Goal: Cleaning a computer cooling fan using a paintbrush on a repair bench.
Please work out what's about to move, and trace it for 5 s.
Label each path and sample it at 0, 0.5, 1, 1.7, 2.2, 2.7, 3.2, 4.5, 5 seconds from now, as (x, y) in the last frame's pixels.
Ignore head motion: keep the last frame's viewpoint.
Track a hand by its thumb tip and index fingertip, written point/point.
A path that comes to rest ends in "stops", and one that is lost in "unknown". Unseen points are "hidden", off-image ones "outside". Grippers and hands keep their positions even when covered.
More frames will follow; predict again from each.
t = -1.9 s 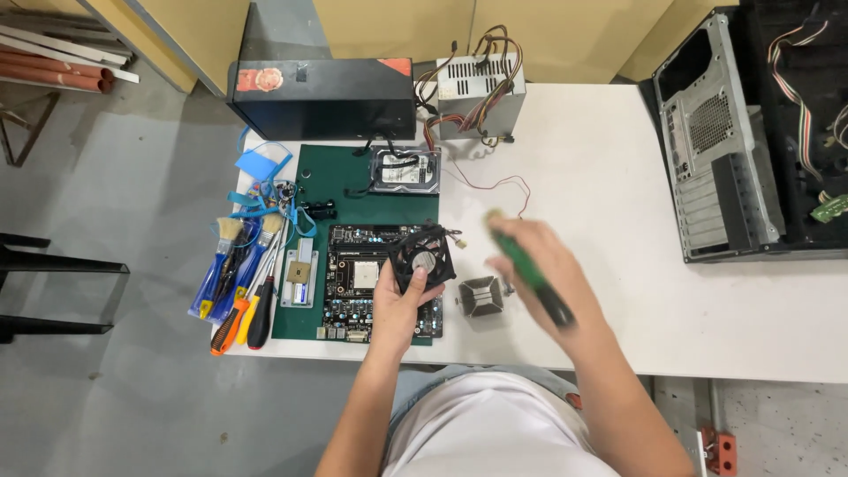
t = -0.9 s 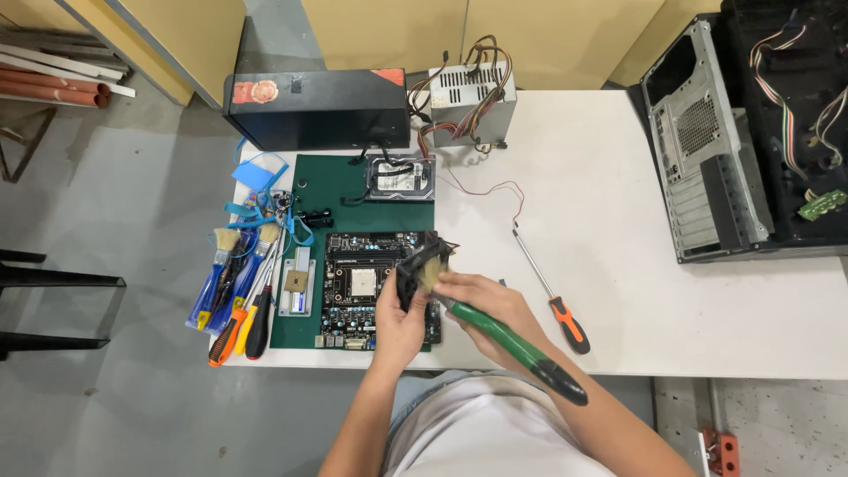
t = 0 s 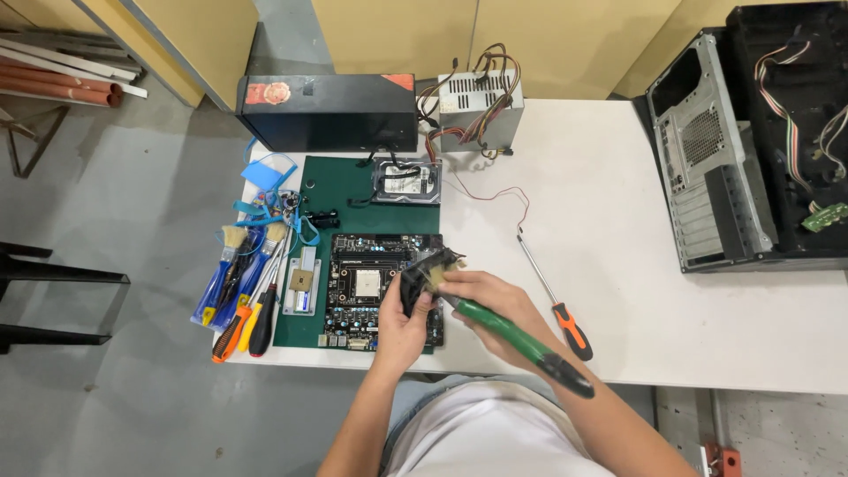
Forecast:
black cooling fan: (428, 277) (425, 279) (423, 280) (417, 273) (426, 278) (425, 281) (429, 283) (437, 294) (431, 288)
green-handled paintbrush: (506, 331) (508, 323) (511, 324) (509, 324) (519, 320) (520, 319) (523, 325) (528, 343) (511, 354)
left hand: (425, 290)/(426, 270) (423, 292)/(425, 273) (422, 292)/(423, 271) (414, 286)/(415, 264) (422, 292)/(421, 270) (420, 292)/(422, 269) (424, 295)/(428, 270) (436, 306)/(434, 284) (429, 301)/(427, 279)
right hand: (454, 309)/(438, 288) (456, 307)/(440, 288) (459, 310)/(445, 289) (467, 302)/(458, 284) (475, 299)/(463, 285) (476, 302)/(460, 288) (473, 303)/(463, 286) (477, 321)/(469, 310) (465, 331)/(457, 320)

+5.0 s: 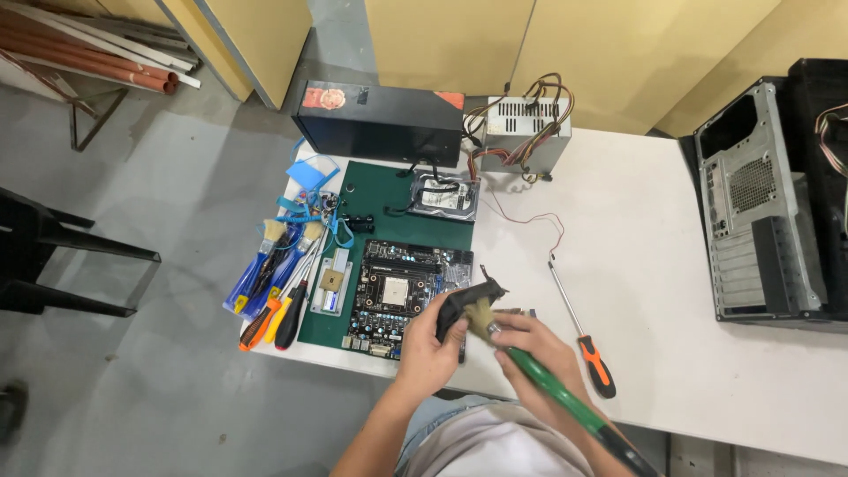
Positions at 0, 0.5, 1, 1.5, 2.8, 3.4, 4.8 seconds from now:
black cooling fan: (468, 306) (471, 305) (479, 306) (479, 312) (475, 306) (482, 302) (480, 289)
green-handled paintbrush: (546, 383) (555, 380) (563, 380) (560, 382) (565, 376) (562, 366) (567, 349)
left hand: (465, 319)/(463, 296) (471, 318)/(469, 296) (477, 322)/(475, 296) (480, 326)/(481, 298) (475, 319)/(469, 293) (483, 316)/(480, 293) (480, 304)/(475, 277)
right hand: (501, 353)/(495, 341) (516, 345)/(513, 337) (523, 346)/(520, 335) (524, 356)/(521, 341) (518, 347)/(511, 337) (522, 336)/(520, 327) (515, 324)/(515, 316)

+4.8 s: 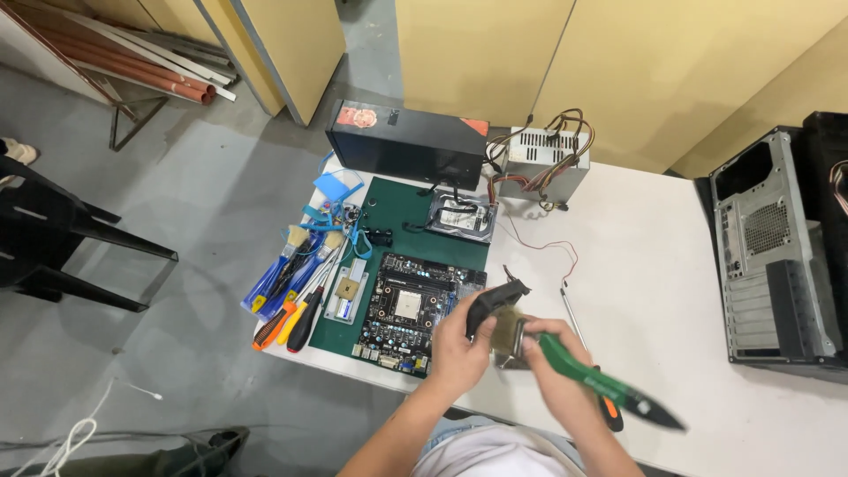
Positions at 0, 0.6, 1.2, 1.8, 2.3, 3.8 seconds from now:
black cooling fan: (494, 305) (514, 308) (518, 316) (514, 295) (507, 287) (435, 294)
green-handled paintbrush: (576, 371) (597, 387) (609, 380) (596, 392) (576, 365) (462, 340)
left hand: (494, 318)/(490, 293) (515, 318)/(510, 297) (520, 322)/(516, 309) (517, 308)/(511, 293) (503, 280)/(504, 282) (422, 278)/(439, 289)
right hand: (527, 342)/(527, 334) (548, 351)/(547, 341) (577, 343)/(578, 332) (555, 348)/(549, 341) (523, 346)/(560, 327) (431, 314)/(465, 312)

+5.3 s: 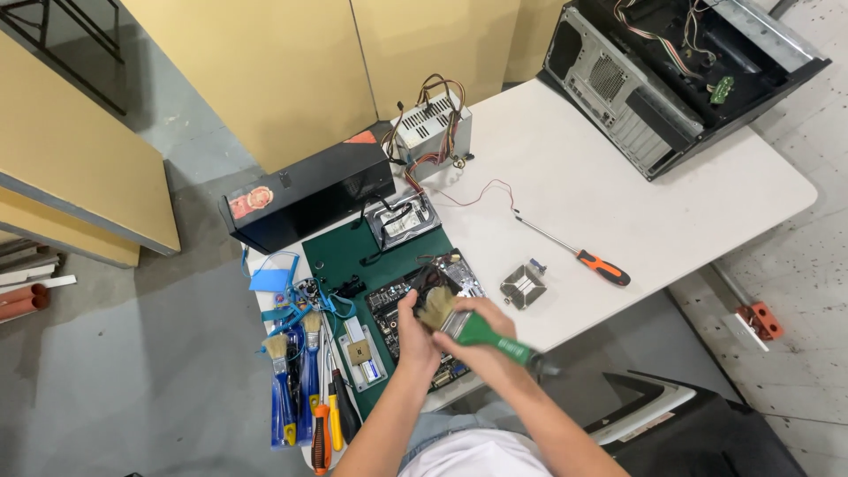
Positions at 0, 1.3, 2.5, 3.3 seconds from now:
left hand: (415, 288)/(442, 289) (410, 290)/(433, 291) (417, 299)/(421, 291) (423, 299)/(426, 287)
right hand: (434, 337)/(452, 307) (443, 330)/(453, 298) (437, 354)/(449, 314) (446, 334)/(458, 311)

